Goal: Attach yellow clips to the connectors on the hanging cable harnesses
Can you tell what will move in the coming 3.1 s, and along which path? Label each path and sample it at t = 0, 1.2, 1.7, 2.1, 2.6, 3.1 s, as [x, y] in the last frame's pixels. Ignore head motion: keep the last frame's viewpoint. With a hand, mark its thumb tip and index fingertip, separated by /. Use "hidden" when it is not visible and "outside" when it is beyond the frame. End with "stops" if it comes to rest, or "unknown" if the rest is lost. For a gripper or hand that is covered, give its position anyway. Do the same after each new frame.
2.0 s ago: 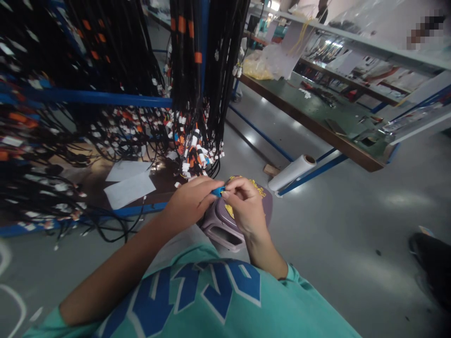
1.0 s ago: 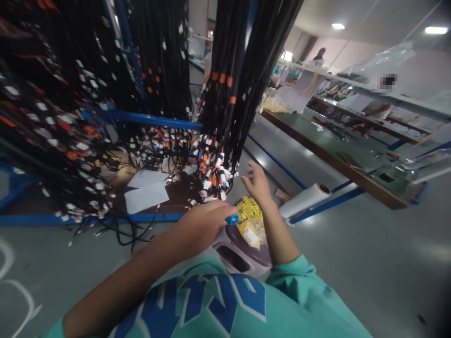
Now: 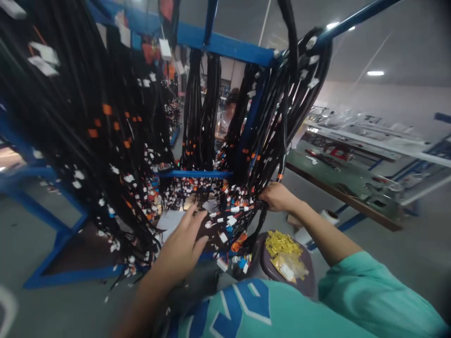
black cable harness: [266, 199] hidden hidden [295, 34] stops
left hand: [200, 232]/[204, 213] outside [54, 237]/[88, 231] [153, 205]/[167, 207] [241, 186]/[246, 192] [261, 178]/[266, 184]

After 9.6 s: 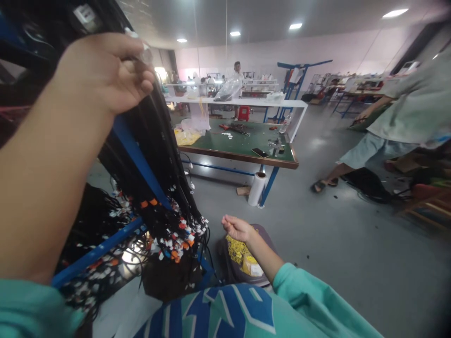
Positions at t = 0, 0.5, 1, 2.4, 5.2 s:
left hand: [144, 50]/[140, 47] [147, 61]/[146, 54] [133, 37]/[137, 51] [144, 36]/[141, 50] unknown
right hand: [222, 217]/[224, 218] [215, 183]/[213, 179] [209, 157]/[208, 155] [170, 68]/[171, 71] [255, 242]/[259, 244]

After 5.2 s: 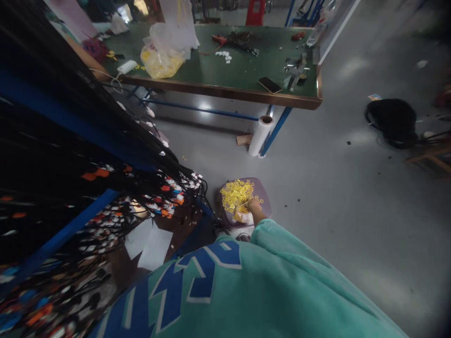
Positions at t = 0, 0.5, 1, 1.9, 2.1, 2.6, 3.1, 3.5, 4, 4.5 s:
right hand: [245, 198]/[249, 199] [233, 171]/[231, 167] [126, 62]/[148, 68] unknown

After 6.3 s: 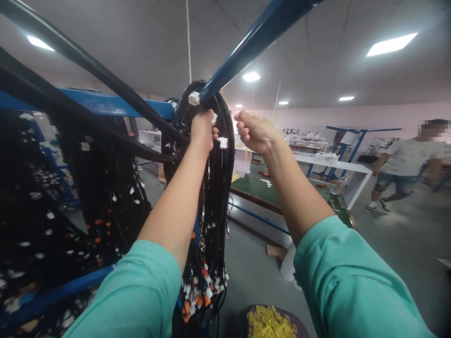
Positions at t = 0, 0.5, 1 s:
right hand: [234, 106]/[234, 119] [243, 117]/[243, 117] [238, 123]/[240, 121]

